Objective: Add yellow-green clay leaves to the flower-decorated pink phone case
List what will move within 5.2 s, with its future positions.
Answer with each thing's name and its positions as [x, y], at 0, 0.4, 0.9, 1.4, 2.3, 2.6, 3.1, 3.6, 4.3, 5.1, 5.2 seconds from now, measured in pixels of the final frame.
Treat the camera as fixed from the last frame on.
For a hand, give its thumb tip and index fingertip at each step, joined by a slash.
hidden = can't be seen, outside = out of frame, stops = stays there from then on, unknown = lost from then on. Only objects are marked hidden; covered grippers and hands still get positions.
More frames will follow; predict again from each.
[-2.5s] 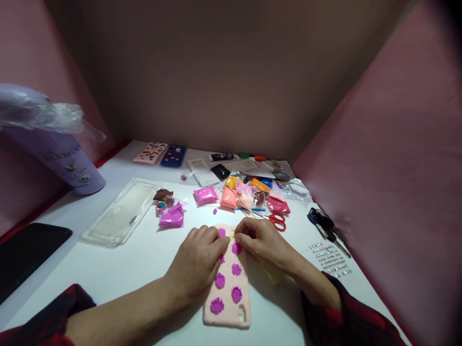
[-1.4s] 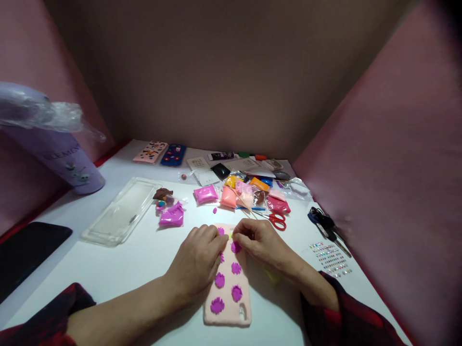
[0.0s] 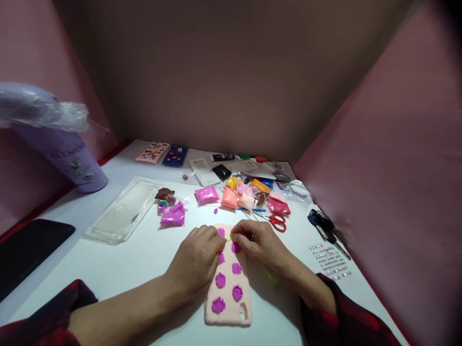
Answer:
bag of yellow-green clay: [273, 275] [273, 275] [268, 267] [264, 259] [241, 259] [242, 262] [243, 267] [243, 271] [242, 268] [246, 274] [246, 274]
left hand: [217, 246]/[221, 255] [216, 242]/[222, 244] [212, 233]/[214, 239] [221, 245]/[226, 245] [228, 254]/[231, 249] [230, 259]/[238, 252] [231, 259]/[232, 268] [235, 263]/[237, 270] [224, 270]/[225, 277] [232, 267]/[241, 269] [231, 269]/[242, 273]
right hand: [238, 236]/[233, 239] [250, 225]/[245, 228] [279, 258]/[261, 259] [267, 244]/[270, 250] [245, 246]/[240, 242] [244, 249]/[239, 243] [246, 250]/[241, 245] [243, 252]/[240, 248] [248, 250]/[244, 247] [244, 244]/[243, 245] [243, 244]/[243, 246]

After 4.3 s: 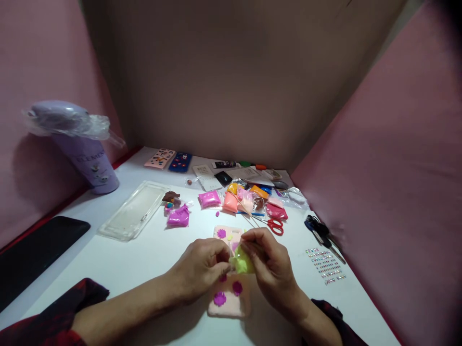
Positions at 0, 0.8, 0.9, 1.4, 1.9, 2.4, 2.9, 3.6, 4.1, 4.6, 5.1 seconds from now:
bag of yellow-green clay: [242, 259] [245, 262] [244, 262] [247, 255] [247, 254] [242, 249] [244, 252] [245, 255] [247, 254] [247, 257] [244, 257]
left hand: [225, 266]/[226, 271] [232, 260]/[240, 261] [232, 261]/[241, 265] [234, 260]/[234, 260] [235, 261]/[230, 257] [232, 254]/[222, 247] [230, 256]/[231, 259] [227, 261]/[230, 266] [230, 260]/[233, 256] [228, 265]/[227, 272] [225, 261]/[228, 266]
right hand: [247, 247]/[244, 244] [243, 242]/[243, 243] [243, 242]/[242, 244] [251, 237]/[251, 238] [251, 245]/[250, 235] [239, 252]/[238, 238] [242, 247]/[241, 234] [245, 244]/[245, 237] [247, 243]/[247, 235] [248, 249]/[248, 241] [244, 243]/[244, 239]

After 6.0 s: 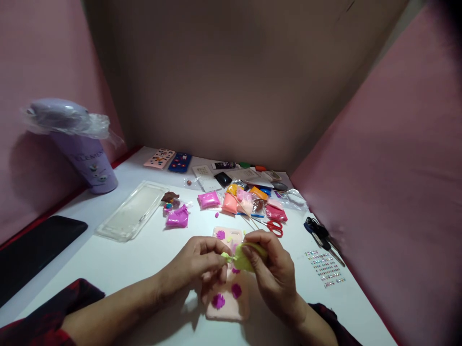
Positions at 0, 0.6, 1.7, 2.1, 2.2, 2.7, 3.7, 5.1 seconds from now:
bag of yellow-green clay: [246, 257] [244, 261] [245, 253] [242, 256] [242, 257] [241, 257] stops
left hand: [231, 258]/[230, 262] [236, 264]/[224, 275] [232, 248]/[224, 248] [231, 253]/[226, 257] [231, 254]/[226, 259] [229, 250]/[226, 256] [225, 247]/[224, 256] [226, 259]/[223, 266]
right hand: [248, 248]/[247, 242] [246, 258]/[242, 253] [246, 241]/[246, 239] [246, 248]/[244, 243] [245, 249]/[243, 244] [244, 249]/[242, 244] stops

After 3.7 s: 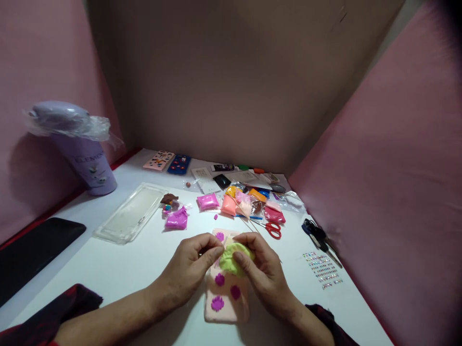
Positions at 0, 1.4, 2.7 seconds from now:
bag of yellow-green clay: [235, 259] [238, 261] [237, 270]
left hand: [224, 248]/[223, 257] [225, 260]/[222, 267] [232, 270]/[224, 269]
right hand: [238, 252]/[236, 244] [240, 252]/[238, 247] [239, 258]/[234, 254]

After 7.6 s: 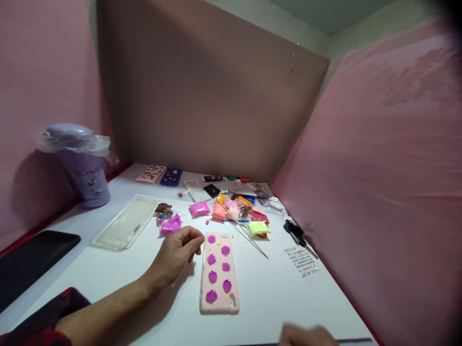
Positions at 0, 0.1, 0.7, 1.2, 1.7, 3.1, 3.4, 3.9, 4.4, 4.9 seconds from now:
pink phone case with purple flowers: [219, 271] [219, 271] [219, 271] [220, 265] [220, 268] [206, 275] [204, 269] [201, 279] stops
left hand: [205, 236]/[203, 242] [205, 238]/[203, 243] [206, 237]/[204, 248] [202, 232]/[200, 243] [199, 228]/[196, 236] [190, 228]/[185, 241] [189, 229]/[185, 241] [196, 231]/[191, 249] [198, 229]/[190, 249] [196, 231]/[195, 235]

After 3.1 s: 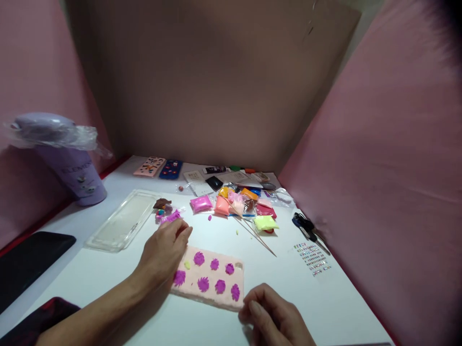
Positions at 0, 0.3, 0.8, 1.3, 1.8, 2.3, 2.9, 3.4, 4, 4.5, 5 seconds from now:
left hand: [189, 227]/[184, 241] [188, 229]/[184, 241] [196, 231]/[191, 250] [197, 229]/[189, 250] [196, 230]/[195, 235] [198, 232]/[195, 239] [196, 235]/[194, 242] [199, 244]/[198, 250] [200, 235]/[199, 242] [199, 234]/[200, 236] [215, 230]/[220, 225]
right hand: [251, 292]/[248, 311] [255, 278]/[247, 285] [247, 237]/[241, 237] [249, 233]/[243, 235] [258, 225]/[258, 229] [255, 234]/[256, 239] [249, 235]/[250, 241] [231, 248]/[238, 251] [239, 229]/[238, 231] [232, 213]/[231, 229] [240, 213]/[240, 230]

